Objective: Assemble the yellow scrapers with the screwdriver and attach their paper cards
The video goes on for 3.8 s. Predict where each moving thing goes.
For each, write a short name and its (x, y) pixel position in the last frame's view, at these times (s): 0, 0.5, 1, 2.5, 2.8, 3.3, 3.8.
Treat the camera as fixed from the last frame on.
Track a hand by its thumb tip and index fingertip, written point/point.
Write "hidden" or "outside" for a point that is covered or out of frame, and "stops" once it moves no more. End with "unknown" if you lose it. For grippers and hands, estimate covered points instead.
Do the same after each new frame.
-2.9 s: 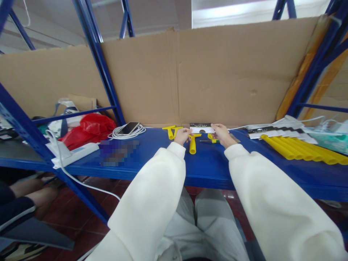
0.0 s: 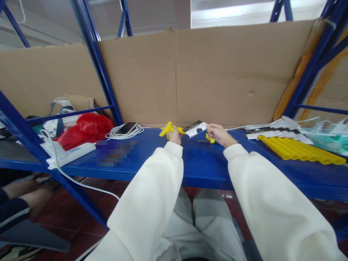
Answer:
black and white paper card: (195, 129) (192, 128) (191, 128) (200, 124) (198, 126) stops
yellow scraper: (172, 130) (180, 131) hidden (206, 140) (206, 142) stops
left hand: (174, 126)/(175, 123) (183, 125)/(184, 123) unknown
right hand: (202, 123)/(208, 129) (199, 126)/(204, 131) (201, 129)/(201, 131) (209, 125)/(209, 126) (206, 126)/(209, 127) (197, 132)/(206, 128) (198, 138)/(194, 134)

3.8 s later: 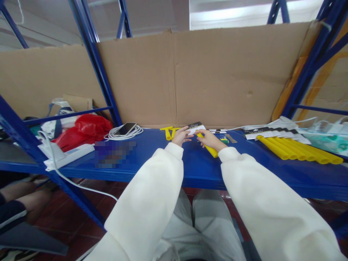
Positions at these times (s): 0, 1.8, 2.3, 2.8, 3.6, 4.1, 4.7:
black and white paper card: (196, 128) (290, 130) (288, 130) stops
yellow scraper: (206, 144) (307, 141) (303, 139) (310, 144) stops
yellow scraper: (173, 133) (173, 133) (173, 133) (173, 133) (174, 132) (180, 133) (190, 137)
green and yellow screwdriver: (223, 141) (223, 141) (223, 141) (223, 141) (223, 141) (223, 141) (216, 141)
left hand: (191, 131)/(188, 125) (192, 131)/(190, 127) (192, 132)/(191, 127) (194, 134)/(195, 132) (181, 141)/(179, 134) (183, 138)/(184, 137) (190, 141)/(189, 137)
right hand: (197, 138)/(194, 134) (301, 142)/(290, 137) (298, 140)/(287, 137) unknown

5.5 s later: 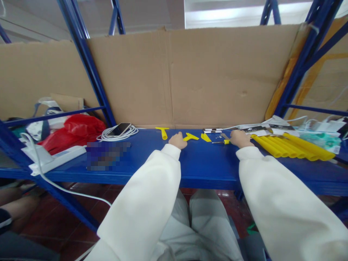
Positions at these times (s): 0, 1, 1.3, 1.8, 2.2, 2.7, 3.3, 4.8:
yellow scraper: (186, 138) (192, 142) stops
green and yellow screwdriver: (227, 142) (240, 143) stops
metal scraper blade: (224, 136) hidden hidden (224, 137) (222, 135) (210, 133) (204, 138) (211, 132)
left hand: (183, 142)/(182, 137) (189, 144)/(189, 139) (193, 146)/(191, 143) stops
right hand: (225, 135)/(228, 136) (209, 139)/(211, 141) (223, 136)/(225, 135) (221, 134)/(229, 135) (223, 138)/(227, 136) (216, 133)/(214, 134) (207, 139)/(208, 141) (207, 136)/(208, 134)

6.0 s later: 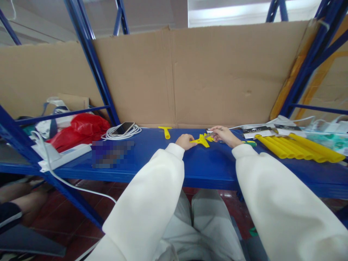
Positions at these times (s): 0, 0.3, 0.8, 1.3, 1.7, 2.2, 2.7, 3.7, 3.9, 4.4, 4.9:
left hand: (196, 144)/(194, 142) (197, 143)/(195, 142) (197, 140)/(195, 139) (198, 140)/(197, 139) (198, 139)/(197, 138) (198, 142)/(201, 133) (198, 142)/(205, 136) (199, 143)/(208, 138) (198, 141)/(206, 135) stops
right hand: (211, 131)/(210, 130) (209, 137)/(206, 134) (206, 133)/(212, 137) (204, 132)/(210, 137) (203, 134)/(209, 138) (204, 137)/(207, 139) (202, 139)/(205, 141) (204, 132)/(207, 135) (209, 128)/(209, 134) (213, 140)/(214, 142) (216, 139)/(216, 139)

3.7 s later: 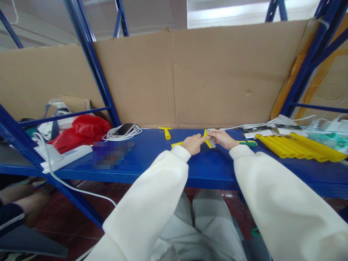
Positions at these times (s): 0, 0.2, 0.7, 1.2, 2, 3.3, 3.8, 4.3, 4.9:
yellow plastic clamp plate: hidden hidden (212, 137) (214, 138) (218, 132) (213, 132) (207, 136) (205, 139) (205, 140)
left hand: (200, 143)/(209, 138) (199, 141)/(206, 135) (198, 141)/(203, 134) (198, 141)/(204, 134) (197, 142)/(204, 136) (197, 143)/(202, 137) (198, 145)/(201, 133) stops
right hand: (205, 132)/(207, 135) (210, 128)/(209, 134) (214, 140)/(215, 142) (217, 139)/(216, 139) (217, 127)/(215, 128) (210, 130)/(212, 130) (202, 132)/(210, 136) (200, 133)/(207, 137) (203, 134)/(209, 134)

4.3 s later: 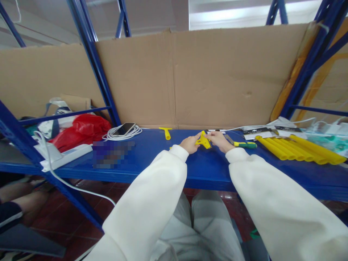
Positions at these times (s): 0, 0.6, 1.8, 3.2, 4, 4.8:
left hand: (198, 146)/(202, 132) (198, 145)/(204, 133) (197, 144)/(205, 139) (201, 148)/(209, 145) stops
right hand: (200, 133)/(207, 138) (202, 135)/(209, 135) (209, 134)/(211, 134) (216, 142)/(218, 144) (204, 137)/(207, 139) (206, 134)/(207, 131)

